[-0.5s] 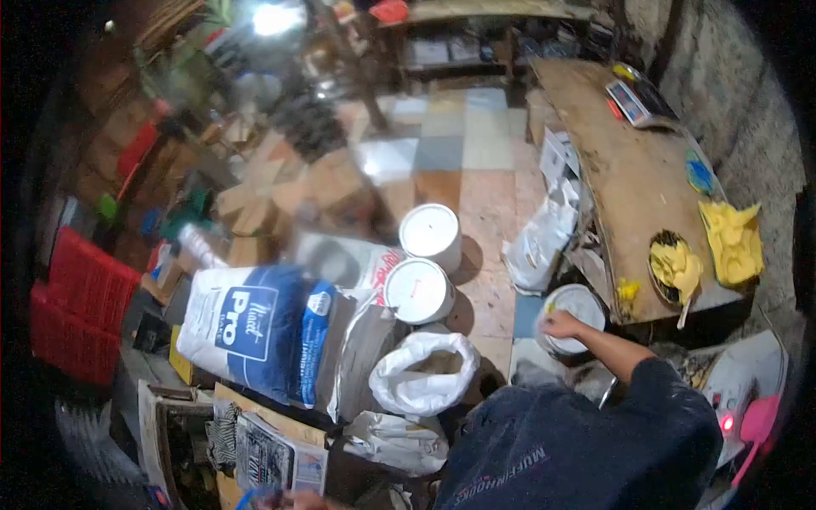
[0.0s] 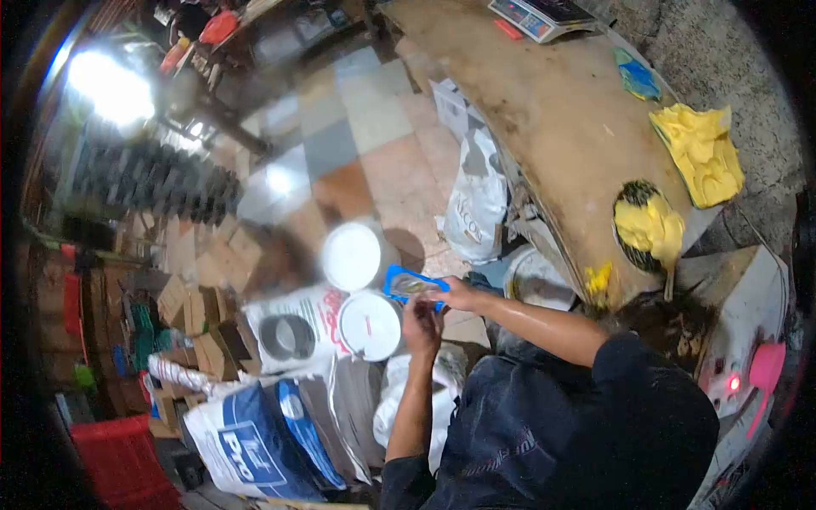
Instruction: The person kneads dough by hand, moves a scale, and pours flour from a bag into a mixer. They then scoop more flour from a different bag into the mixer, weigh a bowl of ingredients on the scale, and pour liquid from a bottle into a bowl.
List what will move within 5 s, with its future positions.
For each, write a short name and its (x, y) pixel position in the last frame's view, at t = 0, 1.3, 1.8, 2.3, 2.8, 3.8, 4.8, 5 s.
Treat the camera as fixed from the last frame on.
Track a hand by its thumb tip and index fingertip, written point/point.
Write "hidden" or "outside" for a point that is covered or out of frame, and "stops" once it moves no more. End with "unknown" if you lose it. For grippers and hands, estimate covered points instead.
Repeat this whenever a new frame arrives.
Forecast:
left hand: (431, 304)/(418, 293) (437, 459)/(426, 458) outside outside outside unknown
right hand: (425, 291)/(421, 285) (439, 230)/(444, 226) (376, 341)/(378, 334) (380, 468)/(373, 466) (437, 484)/(433, 479) outside unknown

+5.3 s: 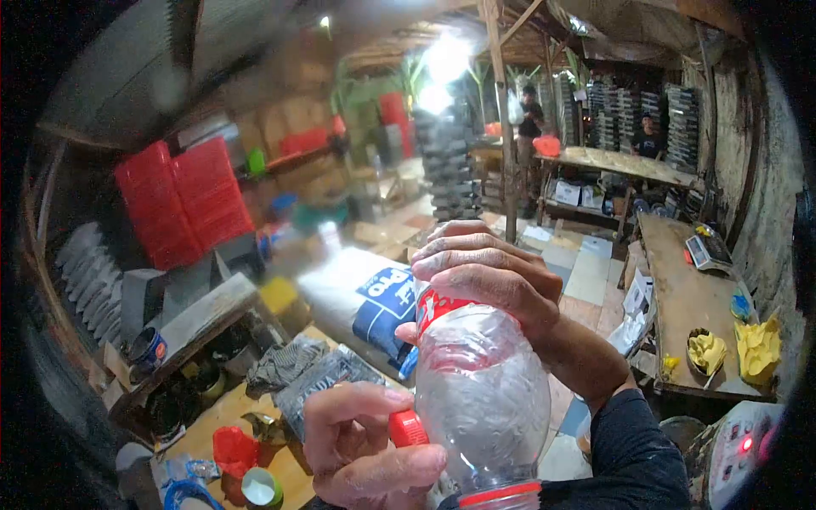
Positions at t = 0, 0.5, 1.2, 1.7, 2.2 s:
clear plastic bottle with red label: (476, 363) (479, 337) (532, 266) (533, 318) (480, 381)
red bottle cap: (408, 431) (413, 435) (466, 396) (541, 337) (458, 344)
left hand: (428, 458)/(395, 453) (436, 463)/(434, 463) (511, 418)/(512, 377) (599, 367)/(567, 297) (463, 353)/(456, 333)
right hand: (433, 323)/(443, 276) (434, 297)/(438, 236) (488, 217)/(505, 136) (510, 309)/(514, 256) (472, 402)/(459, 370)

